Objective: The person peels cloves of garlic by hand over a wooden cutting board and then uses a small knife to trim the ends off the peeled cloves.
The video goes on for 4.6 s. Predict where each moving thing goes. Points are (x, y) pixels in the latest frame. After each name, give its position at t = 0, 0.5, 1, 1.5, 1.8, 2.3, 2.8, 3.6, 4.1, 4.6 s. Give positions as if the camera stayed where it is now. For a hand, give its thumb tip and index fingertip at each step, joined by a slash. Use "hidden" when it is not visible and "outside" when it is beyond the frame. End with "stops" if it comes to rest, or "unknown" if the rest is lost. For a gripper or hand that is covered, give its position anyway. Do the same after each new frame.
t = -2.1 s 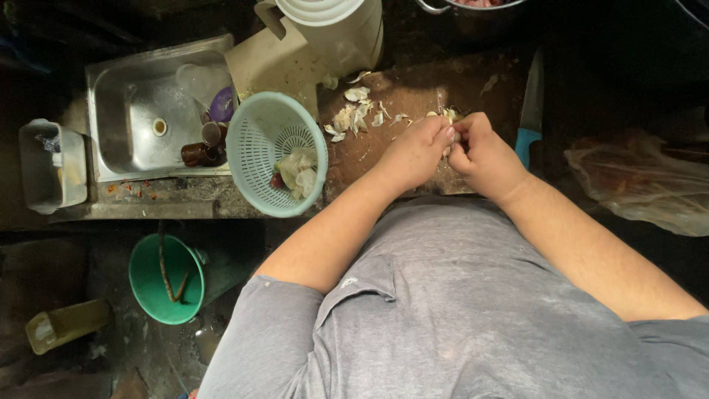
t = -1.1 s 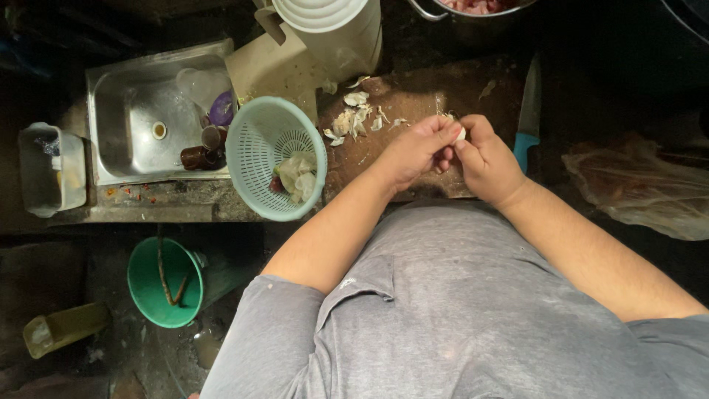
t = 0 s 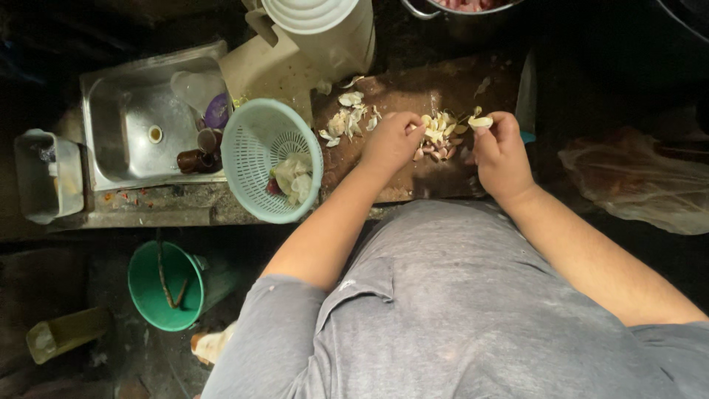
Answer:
garlic clove: (480, 123) (466, 131) (460, 133) (458, 134) (457, 133) hidden hidden hidden hidden hidden
left hand: (422, 128)/(419, 123) (457, 141)/(461, 130) (452, 140)/(450, 134) (456, 138)/(453, 130) (455, 135)/(453, 124) (416, 121)/(422, 113) (417, 143)/(427, 131) (367, 98)/(366, 96) (438, 150)/(443, 132) (467, 153)/(467, 145)
right hand: (477, 124)/(479, 119) (465, 135)/(463, 127) (453, 142)/(462, 132) (452, 146)/(459, 132) (451, 145)/(459, 130) (479, 110)/(470, 110) (443, 143)/(443, 125) (459, 149)/(460, 129) (503, 132)/(519, 120) (509, 154)/(545, 124)

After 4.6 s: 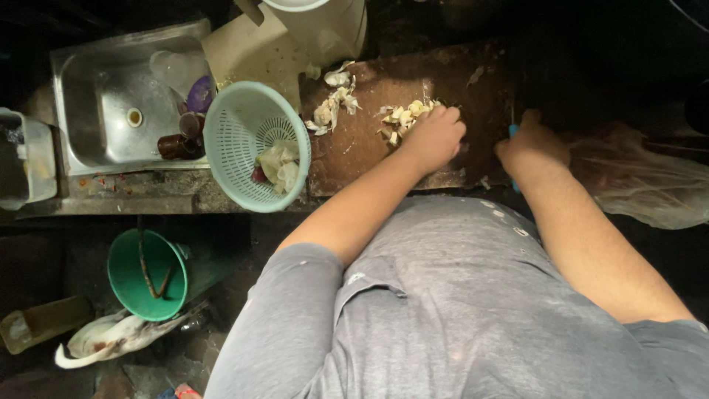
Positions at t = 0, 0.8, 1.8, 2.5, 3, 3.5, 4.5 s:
knife with blue handle: (513, 115) (465, 96) (427, 119) (434, 117) (438, 114) (437, 112) (483, 72)
garlic clove: hidden (402, 104) (420, 100) (415, 108) (413, 107) (416, 100) (366, 103)
left hand: (458, 143)/(458, 135) (396, 108)/(402, 102) (415, 107)/(421, 107) (414, 113)/(412, 114) (409, 119)/(408, 117) (425, 112)/(425, 99) (367, 107)/(372, 86)
right hand: (500, 145)/(536, 115) (459, 136)/(463, 89) (435, 144)/(433, 91) (457, 141)/(433, 113) (458, 130)/(426, 126) (459, 123)/(426, 108) (491, 90)/(520, 60)

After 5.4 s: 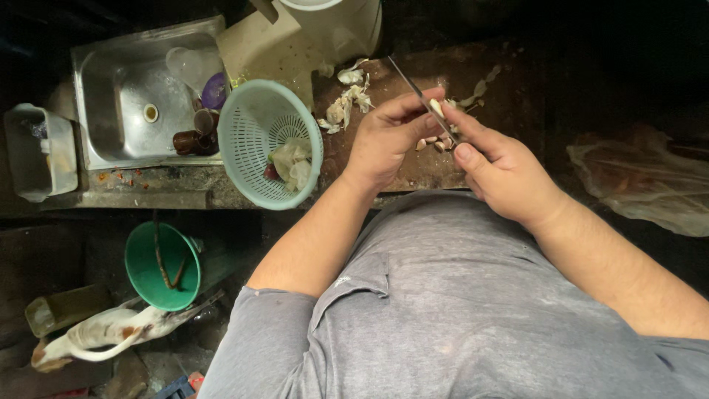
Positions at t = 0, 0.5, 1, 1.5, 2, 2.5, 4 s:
knife with blue handle: (439, 119) (441, 113) (438, 114) (458, 110) (437, 119) (453, 119) (471, 115)
left hand: (433, 119)/(439, 92) (436, 118)/(440, 92) (432, 120)/(438, 96) (427, 114)/(436, 90) (428, 122)/(434, 95) (429, 122)/(427, 101) (417, 122)/(416, 116)
right hand: (458, 154)/(445, 111) (463, 146)/(443, 108) (459, 145)/(440, 109) (473, 126)/(454, 97) (455, 152)/(445, 101) (471, 134)/(442, 109) (472, 124)/(467, 103)

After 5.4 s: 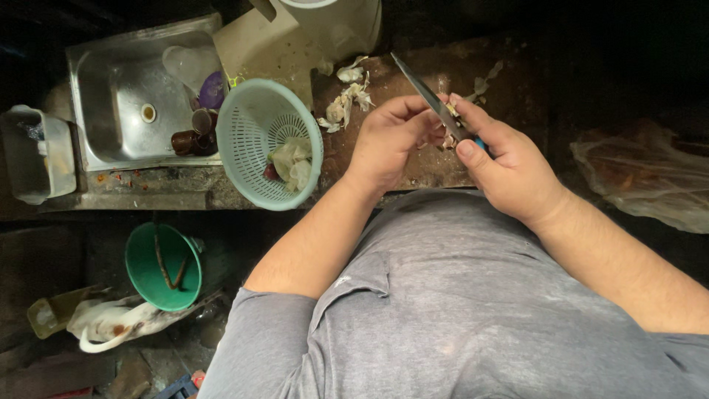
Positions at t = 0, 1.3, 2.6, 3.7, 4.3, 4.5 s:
knife with blue handle: (445, 117) (452, 121) (472, 118) (480, 102) (516, 96) (503, 79)
garlic clove: (445, 111) (444, 113) (449, 116) (423, 118) (416, 106) (428, 106)
left hand: (432, 111)/(444, 100) (441, 114)/(447, 127) (441, 113)/(451, 122) (423, 120)/(433, 105) (418, 109)/(423, 99) (425, 110)/(431, 98)
right hand: (461, 150)/(450, 103) (471, 145)/(447, 107) (492, 124)/(457, 128) (492, 116)/(477, 93) (517, 108)/(522, 114) (511, 105)/(508, 83)

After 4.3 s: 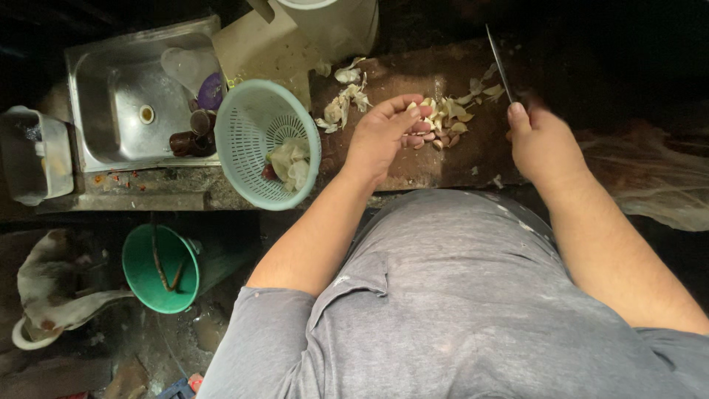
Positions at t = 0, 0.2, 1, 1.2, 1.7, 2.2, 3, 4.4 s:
knife with blue handle: (511, 98) (498, 80) (438, 118) (439, 117) (453, 118) (459, 126) (449, 131) (485, 123)
garlic clove: (413, 107) (425, 107) (436, 111) (435, 113) (437, 111) (437, 118) (441, 125) (382, 112)
left hand: (415, 110)/(419, 101) (421, 111)/(428, 100) (434, 122)/(434, 103) (433, 125)/(431, 108) (428, 118)/(435, 97) (438, 130)/(446, 108) (444, 131)/(451, 108) (384, 116)/(392, 98)
right hand: (512, 109)/(516, 115) (505, 106)/(502, 84) (456, 147)/(441, 111) (459, 146)/(443, 116) (469, 131)/(445, 111) (473, 139)/(451, 119) (462, 155)/(449, 121) (487, 128)/(479, 106)

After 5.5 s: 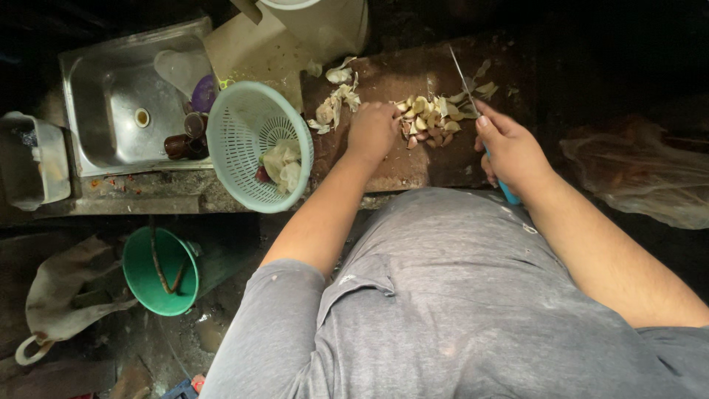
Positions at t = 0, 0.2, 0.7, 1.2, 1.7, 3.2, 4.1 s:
knife with blue handle: (480, 120) (484, 116) (485, 115) (441, 122) (437, 125) (440, 131) (452, 119)
garlic clove: hidden hidden (415, 113) (431, 107) (439, 114) (434, 126) (441, 114)
left hand: (396, 121)/(397, 116) (398, 109)/(402, 98) (418, 118)/(417, 108) (427, 114)/(438, 102) (426, 116)/(435, 110) (425, 131)/(424, 123) (433, 122)/(433, 109)
right hand: (478, 119)/(472, 103) (483, 115)/(478, 99) (487, 118)/(479, 104) (451, 148)/(451, 102) (446, 151)/(440, 107) (457, 152)/(438, 126) (465, 132)/(448, 107)

